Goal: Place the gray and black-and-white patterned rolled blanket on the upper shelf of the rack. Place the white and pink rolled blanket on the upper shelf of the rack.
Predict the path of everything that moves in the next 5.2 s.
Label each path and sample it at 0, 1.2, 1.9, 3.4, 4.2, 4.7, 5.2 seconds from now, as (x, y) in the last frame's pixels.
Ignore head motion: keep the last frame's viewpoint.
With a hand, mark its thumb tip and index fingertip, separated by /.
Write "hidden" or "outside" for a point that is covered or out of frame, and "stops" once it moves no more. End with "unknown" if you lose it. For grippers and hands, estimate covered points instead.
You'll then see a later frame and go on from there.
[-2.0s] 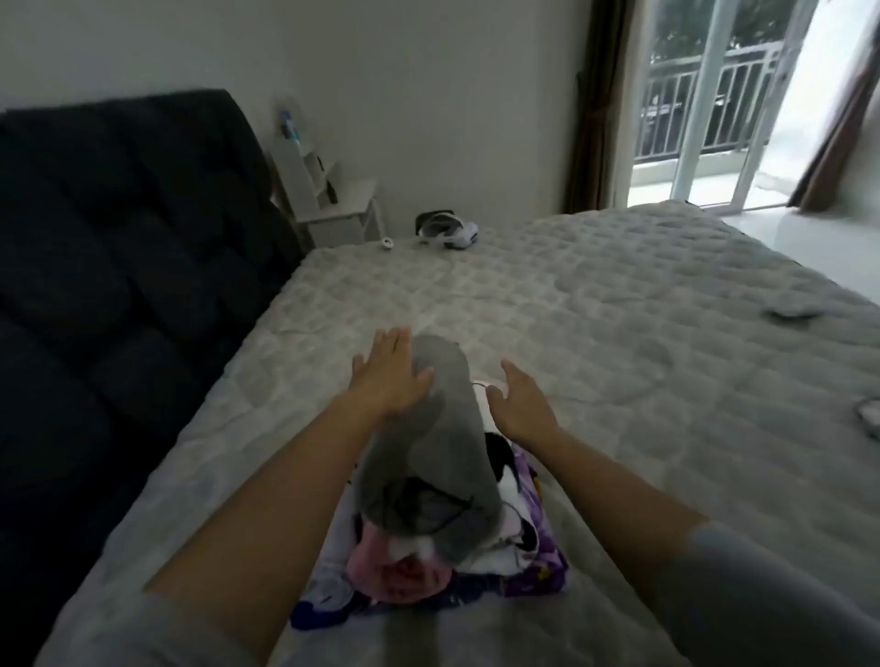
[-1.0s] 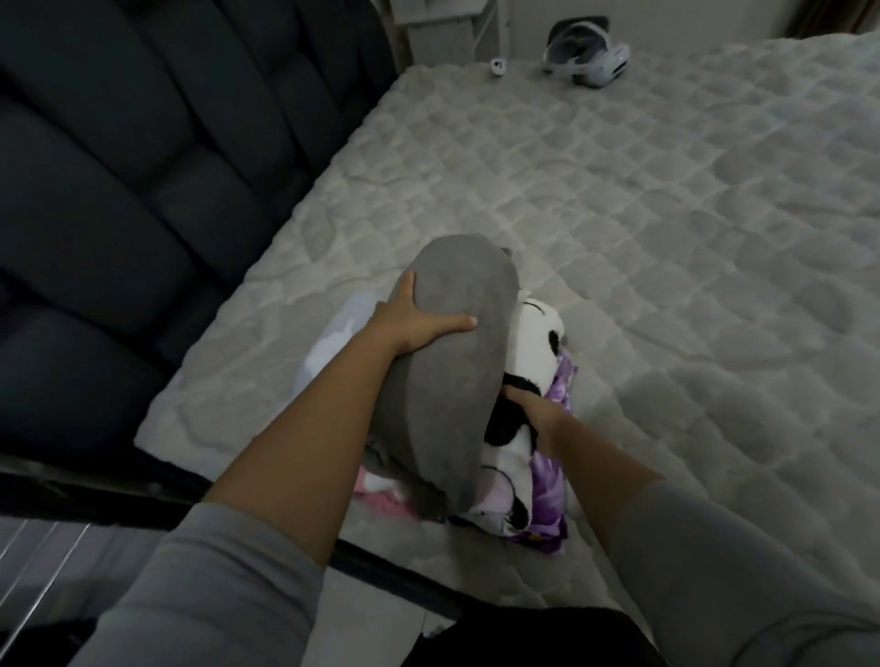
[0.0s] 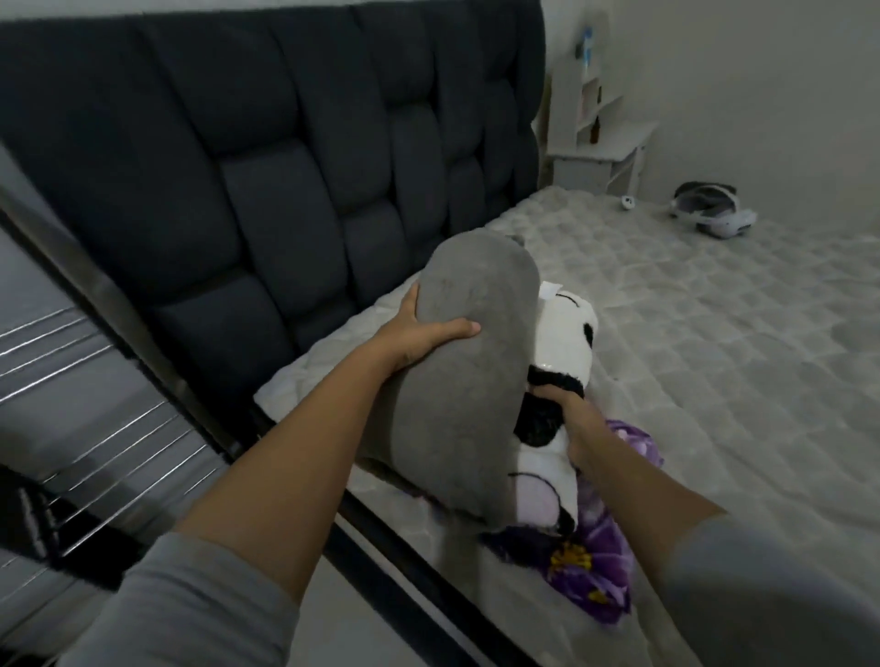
gray rolled blanket: (457, 378) outside outside outside outside stops
black-and-white patterned rolled blanket: (553, 406) outside outside outside outside stops
left hand: (473, 323)/(418, 282) outside outside outside outside (0, 411)/outside (249, 357)/(248, 328)
right hand: (524, 389)/(530, 390) outside outside outside outside (118, 418)/(159, 368) (344, 406)/(393, 379)

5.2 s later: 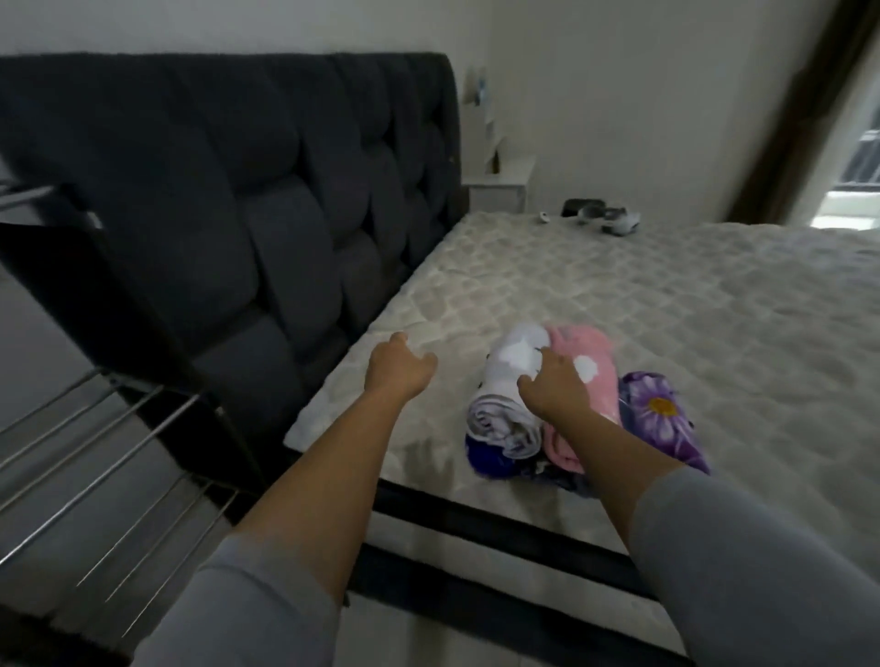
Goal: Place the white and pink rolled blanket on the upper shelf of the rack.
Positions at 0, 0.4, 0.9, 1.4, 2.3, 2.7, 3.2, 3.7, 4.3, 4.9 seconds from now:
grayish-white rolled blanket: (507, 389) (507, 389) (518, 377) (520, 386) (499, 389) (412, 430) (196, 571) (59, 526) outside outside
pink rolled blanket: (584, 392) (584, 392) (581, 383) (579, 389) (560, 388) (485, 413) (305, 491) (180, 440) (92, 400) (99, 411)
left hand: (433, 351)/(399, 333) (495, 372)/(466, 356) (542, 385)/(494, 353) (550, 390)/(497, 351) (519, 386)/(469, 347) (440, 426)/(367, 389) (238, 561)/(74, 568) (92, 502)/outside outside outside
right hand: (522, 377)/(544, 348) (557, 394)/(598, 377) (554, 383)/(604, 356) (544, 380)/(593, 355) (540, 380)/(573, 339) (466, 412)/(489, 348) (282, 507)/(292, 403) (141, 459)/(153, 359) (43, 407)/(46, 329) (24, 417)/(32, 355)

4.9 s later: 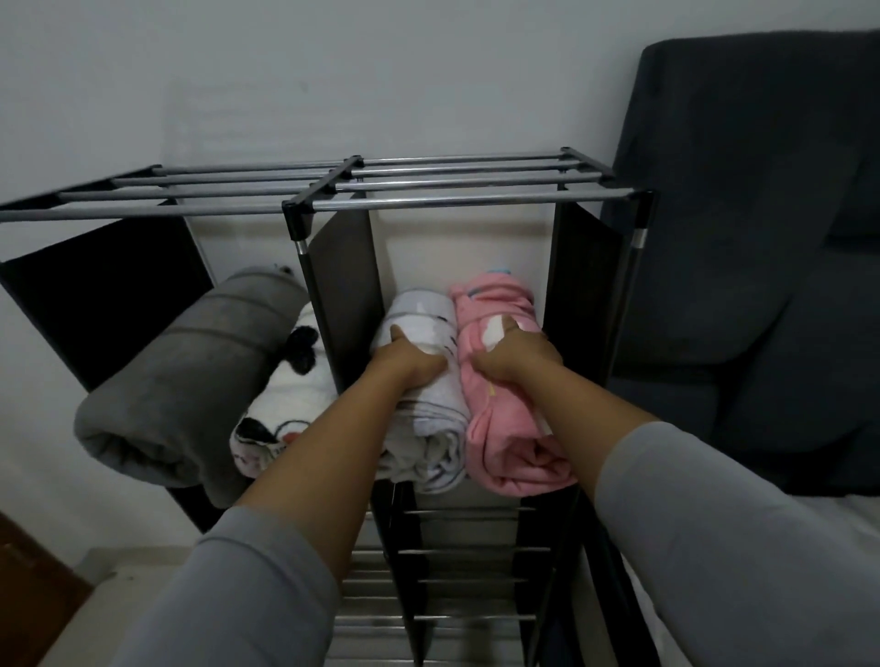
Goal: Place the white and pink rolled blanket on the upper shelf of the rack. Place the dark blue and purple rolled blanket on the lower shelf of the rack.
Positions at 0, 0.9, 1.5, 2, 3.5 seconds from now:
grayish-white rolled blanket: (421, 389) (416, 408) (416, 408) hidden hidden
left hand: (443, 356)/(384, 320) (463, 534)/(441, 491) outside unknown
right hand: (469, 355)/(508, 311) (566, 584)/(638, 545) outside unknown

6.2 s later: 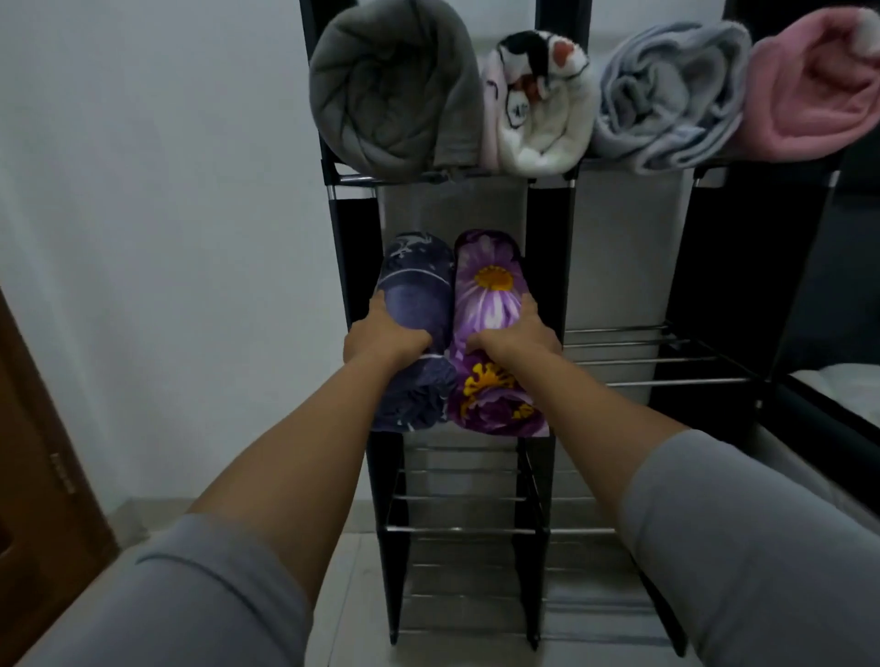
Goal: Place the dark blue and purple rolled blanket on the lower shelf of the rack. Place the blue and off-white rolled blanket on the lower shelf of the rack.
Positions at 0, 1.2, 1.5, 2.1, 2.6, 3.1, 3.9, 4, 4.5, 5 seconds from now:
dark blue patterned rolled blanket: (414, 330) (423, 347) (427, 335) stops
left hand: (428, 334)/(378, 288) (423, 326)/(384, 306) (424, 343)/(398, 330) (447, 40)/(379, 91) outside outside unknown
right hand: (467, 338)/(527, 293) (492, 330)/(534, 314) (502, 328)/(539, 313) (568, 43)/(616, 87) outside outside unknown

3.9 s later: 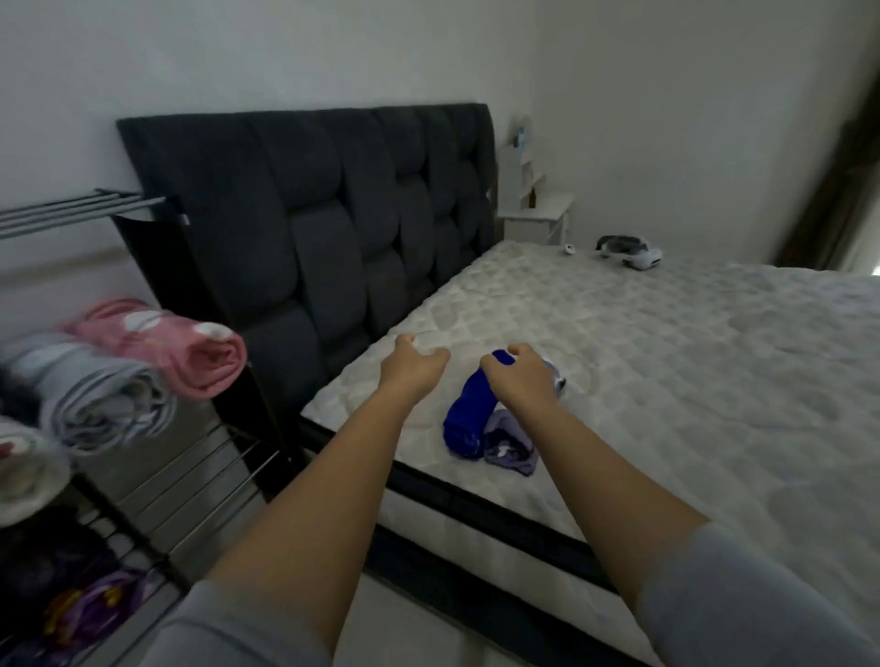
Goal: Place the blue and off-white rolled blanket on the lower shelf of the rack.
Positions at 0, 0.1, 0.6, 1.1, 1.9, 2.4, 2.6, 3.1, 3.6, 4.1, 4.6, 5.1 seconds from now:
royal blue rolled blanket: (474, 407) (474, 407) (474, 407) (474, 407) (480, 394) (484, 402) (485, 401) (442, 368) (380, 419) (293, 500) (235, 557) (220, 552)
off-white and lavender rolled blanket: (517, 424) (517, 424) (517, 424) (517, 424) (518, 394) (525, 405) (528, 403) (486, 359) (436, 407) (358, 458) (297, 500) (280, 505)
left hand: (444, 345)/(408, 332) (467, 334)/(432, 323) (482, 328)/(451, 320) (466, 324)/(445, 315) (489, 399)/(464, 379) (492, 412)/(465, 386) (495, 404)/(467, 383) (457, 372)/(420, 354) (404, 426)/(351, 406) (330, 498)/(252, 493) (274, 549)/(197, 560) (255, 550)/(183, 561)
right hand: (486, 357)/(509, 344) (506, 345)/(527, 336) (515, 341)/(533, 339) (488, 340)/(494, 354) (496, 389)/(543, 391) (505, 407)/(551, 402) (501, 403)/(549, 400) (462, 359)/(497, 358) (418, 413)/(443, 390) (341, 466)/(367, 445) (288, 518)/(297, 472) (274, 515)/(288, 464)

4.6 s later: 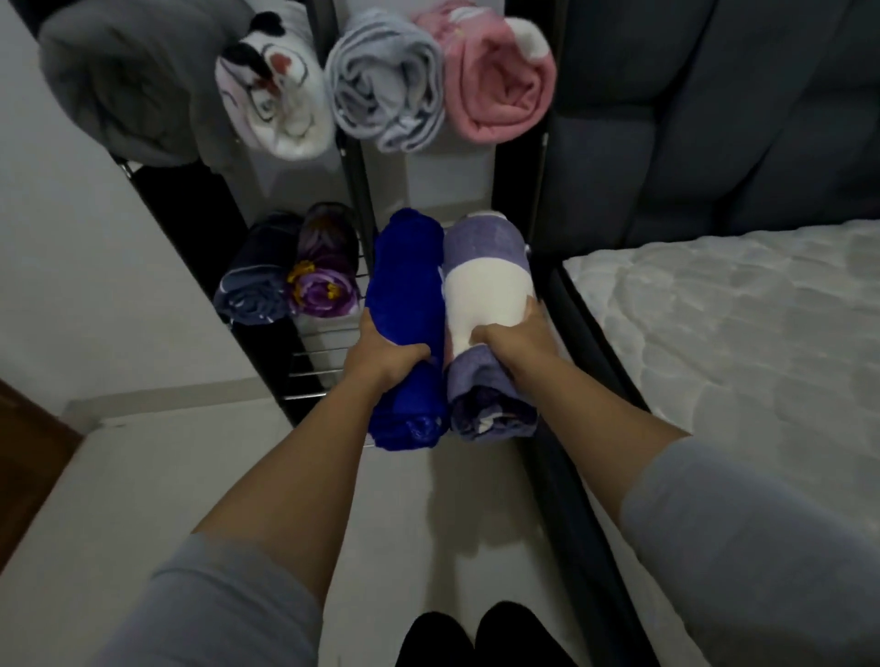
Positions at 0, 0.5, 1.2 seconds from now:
royal blue rolled blanket: (406, 330) (406, 328) (411, 274)
off-white and lavender rolled blanket: (488, 325) (474, 318) (470, 266)
left hand: (433, 350)/(375, 304) (427, 342)/(375, 301) (428, 278)/(380, 248)
right hand: (463, 329)/(510, 298) (462, 325)/(509, 288) (461, 264)/(500, 233)

